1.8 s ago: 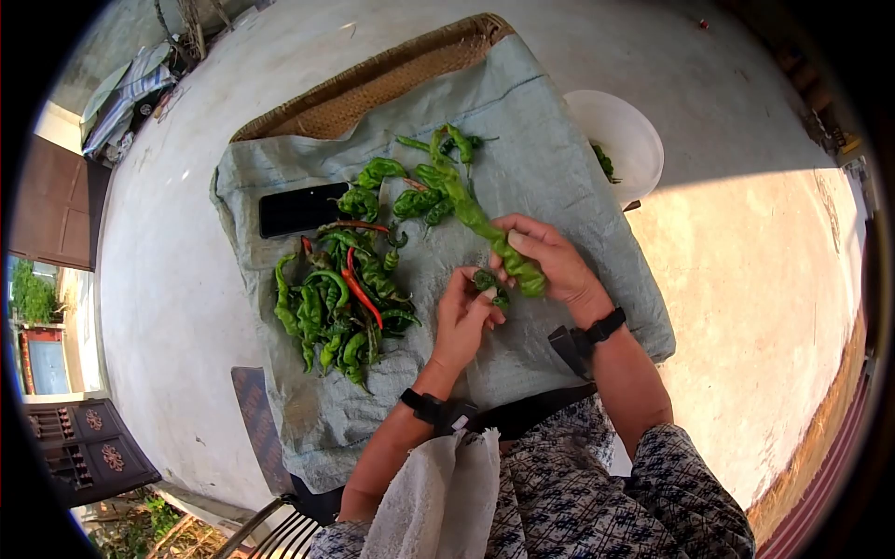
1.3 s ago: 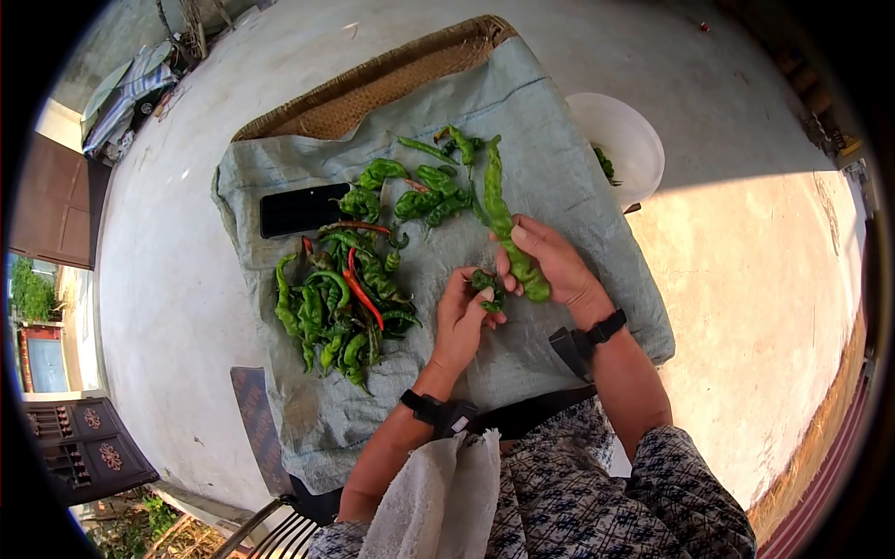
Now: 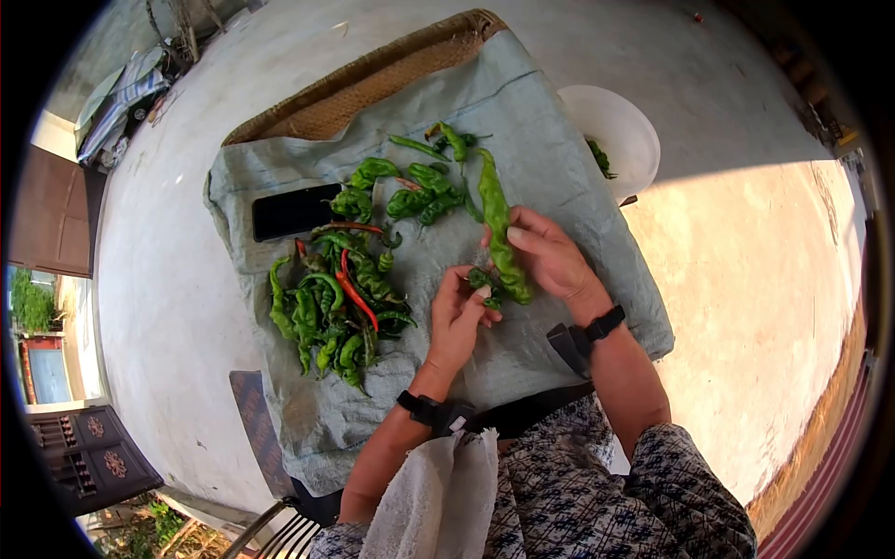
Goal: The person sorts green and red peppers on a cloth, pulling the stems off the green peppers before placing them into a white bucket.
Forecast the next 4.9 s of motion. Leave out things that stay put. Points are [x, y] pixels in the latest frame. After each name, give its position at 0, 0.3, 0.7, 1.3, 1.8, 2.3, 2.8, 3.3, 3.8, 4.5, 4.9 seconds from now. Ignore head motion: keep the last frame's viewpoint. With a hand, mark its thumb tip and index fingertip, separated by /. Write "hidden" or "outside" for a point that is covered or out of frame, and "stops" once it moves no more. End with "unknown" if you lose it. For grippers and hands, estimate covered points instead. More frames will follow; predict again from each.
long twisted light-green pepper: [498, 231] [499, 229] [497, 230] [499, 235] [501, 236] [494, 242] [494, 241] [498, 234] [481, 221] [498, 226] [496, 229]
small curled dark-green pepper: [482, 285] [480, 284] [477, 283] [470, 283] [473, 285] [471, 286] [470, 293] [470, 296] [454, 292] [463, 295] [466, 295]
right hand: [513, 231]/[496, 230] [510, 231]/[505, 231] [507, 239]/[505, 235] [511, 238]/[504, 232] [514, 234]/[502, 226] [508, 236]/[499, 231] [507, 236]/[500, 231] [512, 230]/[509, 227] [507, 241]/[496, 227] [507, 248]/[501, 233] [509, 253]/[491, 228]

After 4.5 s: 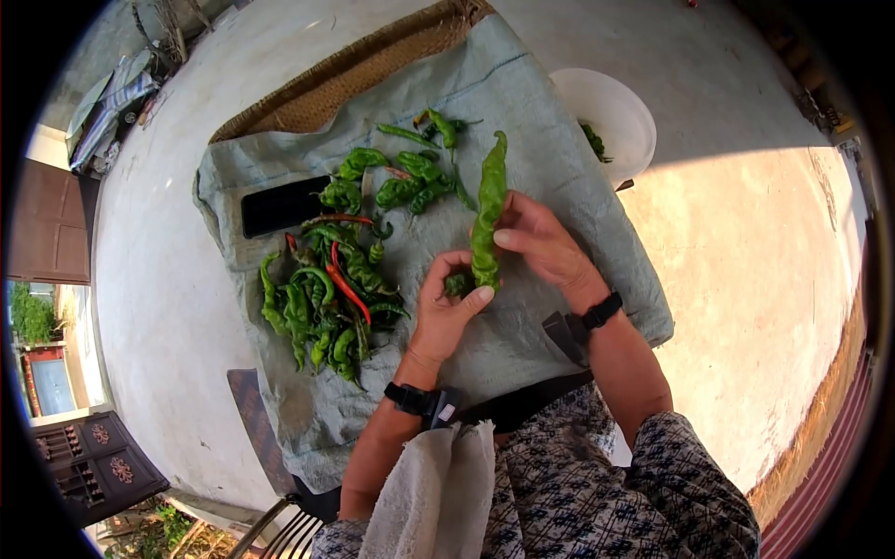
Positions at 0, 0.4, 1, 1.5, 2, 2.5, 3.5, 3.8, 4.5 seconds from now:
long twisted light-green pepper: [489, 212] [488, 216] [494, 216] [501, 214] [504, 215] [506, 224] [498, 233] stops
small curled dark-green pepper: [456, 285] [459, 284] [460, 285] [463, 289] [471, 289] [472, 294] [474, 295] [477, 294] [470, 291]
left hand: [490, 289]/[475, 258] [486, 286]/[477, 261] [495, 291]/[481, 266] [503, 299]/[485, 275] [492, 287]/[494, 275] [504, 296]/[496, 282] [507, 294]/[499, 267] [509, 294]/[499, 274] [498, 285]/[493, 264]
right hand: [499, 235]/[493, 219] [502, 240]/[483, 215] [506, 221]/[484, 206] [515, 212]/[485, 210] [523, 208]/[498, 201] [519, 208]/[502, 207] [508, 210]/[498, 206] [509, 213]/[495, 210] [510, 213]/[488, 206]

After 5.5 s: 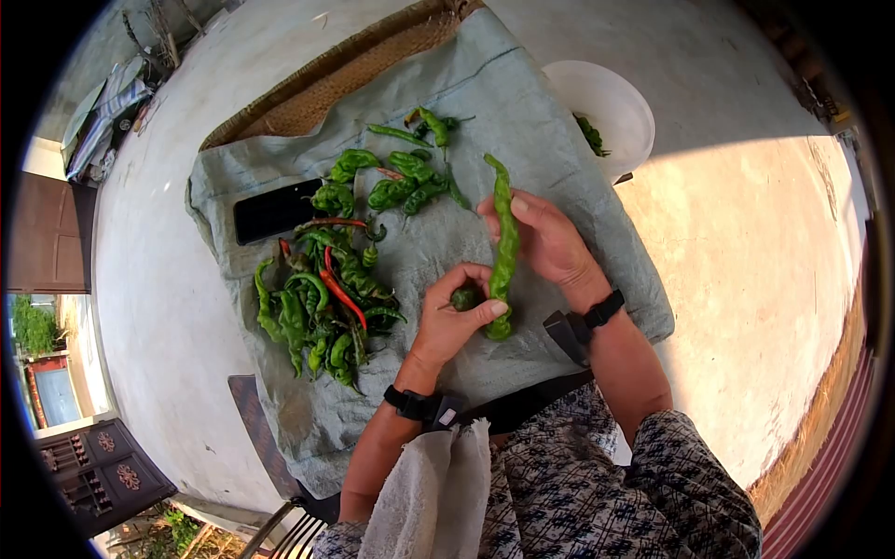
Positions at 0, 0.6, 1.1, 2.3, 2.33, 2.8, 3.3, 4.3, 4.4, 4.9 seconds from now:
left hand: [504, 303]/[495, 281] [508, 300]/[507, 288] [504, 300]/[502, 293] [505, 293]/[506, 282] [505, 292]/[507, 281] [501, 278]/[499, 283] [509, 285]/[492, 280] [500, 284]/[494, 281] [503, 287]/[493, 281] [503, 292]/[492, 280]
right hand: [516, 200]/[484, 206] [518, 203]/[497, 198] [518, 201]/[500, 199] [515, 196]/[497, 195] [515, 195]/[497, 195] [521, 190]/[500, 194] [518, 196]/[503, 191] [539, 175]/[510, 189] stops

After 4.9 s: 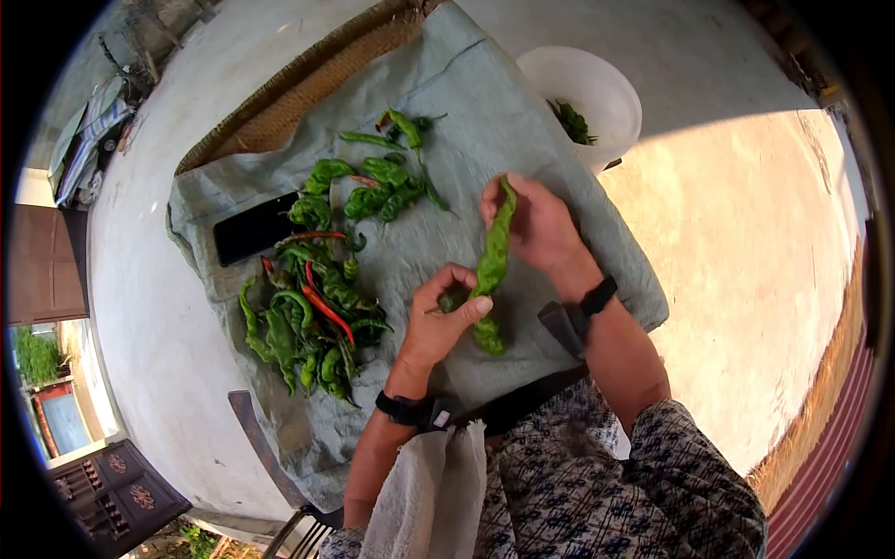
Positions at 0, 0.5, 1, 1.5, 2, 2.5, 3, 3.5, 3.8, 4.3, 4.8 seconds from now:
long twisted light-green pepper: [491, 266] [487, 261] [481, 261] [468, 262] [458, 262] [454, 258] [459, 258] [472, 236] [463, 239] [466, 231] [473, 218]
small curled dark-green pepper: [447, 300] [443, 300] [438, 298] [429, 297] [424, 294] [424, 292] [425, 293] [441, 296] [429, 295] [430, 295] [442, 298]
left hand: [488, 299]/[476, 287] [470, 285]/[481, 277] [465, 280]/[482, 275] [454, 275]/[468, 270] [446, 269]/[462, 264] [447, 273]/[460, 264] [451, 274]/[459, 263] [477, 283]/[475, 262] [459, 280]/[465, 259] [462, 282]/[465, 258] [476, 287]/[469, 263]
right hand: [514, 175]/[491, 196] [517, 167]/[484, 186] [505, 177]/[482, 191] [485, 196]/[468, 205] [473, 221]/[463, 230] [470, 249]/[462, 243] [470, 248]/[467, 242] [478, 216]/[477, 211] [475, 217]/[468, 217] [469, 240]/[460, 238] [468, 237]/[465, 222]

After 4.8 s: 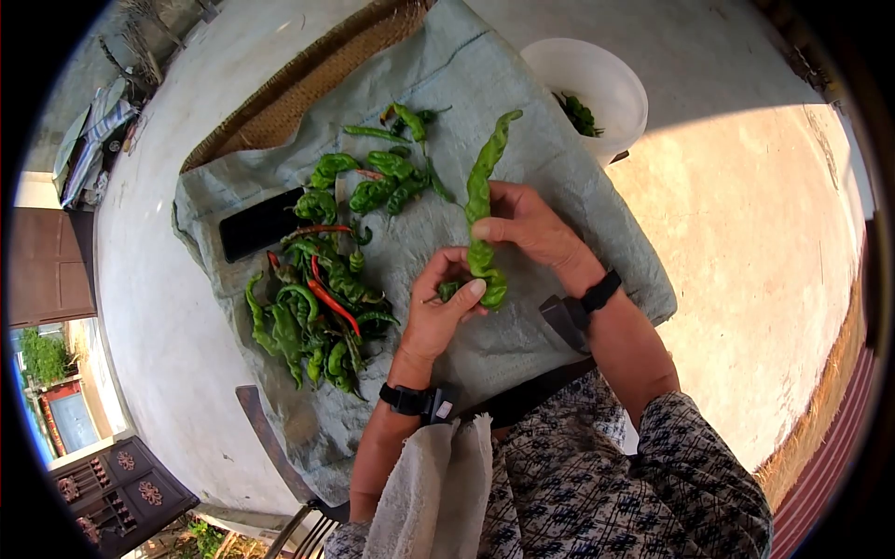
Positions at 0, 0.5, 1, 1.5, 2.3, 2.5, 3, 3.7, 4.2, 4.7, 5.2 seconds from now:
long twisted light-green pepper: [478, 210] [477, 206] [461, 205] [466, 199] [482, 180] [488, 178] [501, 169] [632, 48] [535, 63] stops
small curled dark-green pepper: [447, 291] [449, 290] [433, 286] [433, 286] [442, 278] [444, 276] [460, 275] [482, 285] [490, 292] [478, 279] [473, 272]
left hand: [482, 280]/[475, 256] [480, 277]/[475, 260] [455, 267]/[462, 251] [459, 271]/[464, 250] [470, 287]/[464, 251] [471, 280]/[464, 254] [482, 282]/[479, 266] [497, 294]/[497, 269] [497, 297]/[480, 276] [485, 291]/[476, 264] [471, 273]/[464, 252]
right hand: [474, 229]/[471, 214] [468, 230]/[470, 215] [478, 224]/[483, 217] [484, 224]/[483, 210] [500, 209]/[492, 194] [506, 206]/[486, 184] [514, 194]/[502, 176] [630, 54]/[640, 53] [617, 53]/[623, 50] [483, 254]/[472, 234] [475, 274]/[468, 253]

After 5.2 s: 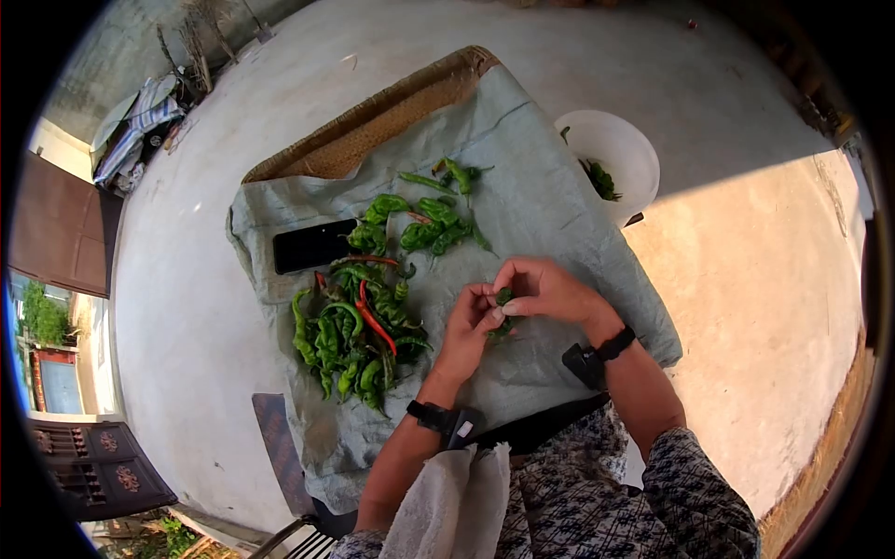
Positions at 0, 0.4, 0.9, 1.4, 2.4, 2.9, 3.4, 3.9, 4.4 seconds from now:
small curled dark-green pepper: [503, 307] [510, 278] [501, 295] [505, 303] [502, 289] [500, 288] [509, 280] [539, 250] [621, 164]
left hand: [501, 309]/[496, 292] [500, 309]/[505, 301] [498, 305]/[501, 300] [493, 303]/[500, 307] [503, 310]/[500, 310] [496, 304]/[501, 313] [510, 314]/[507, 311] [517, 321]/[514, 315] [516, 320]/[513, 314]
right hand: [506, 307]/[501, 291] [521, 261]/[527, 259] [513, 291]/[521, 277] [515, 286]/[527, 283] [519, 276]/[516, 278] [518, 280]/[519, 281] [527, 276]/[522, 272] [564, 235]/[557, 237] [641, 153]/[644, 150]

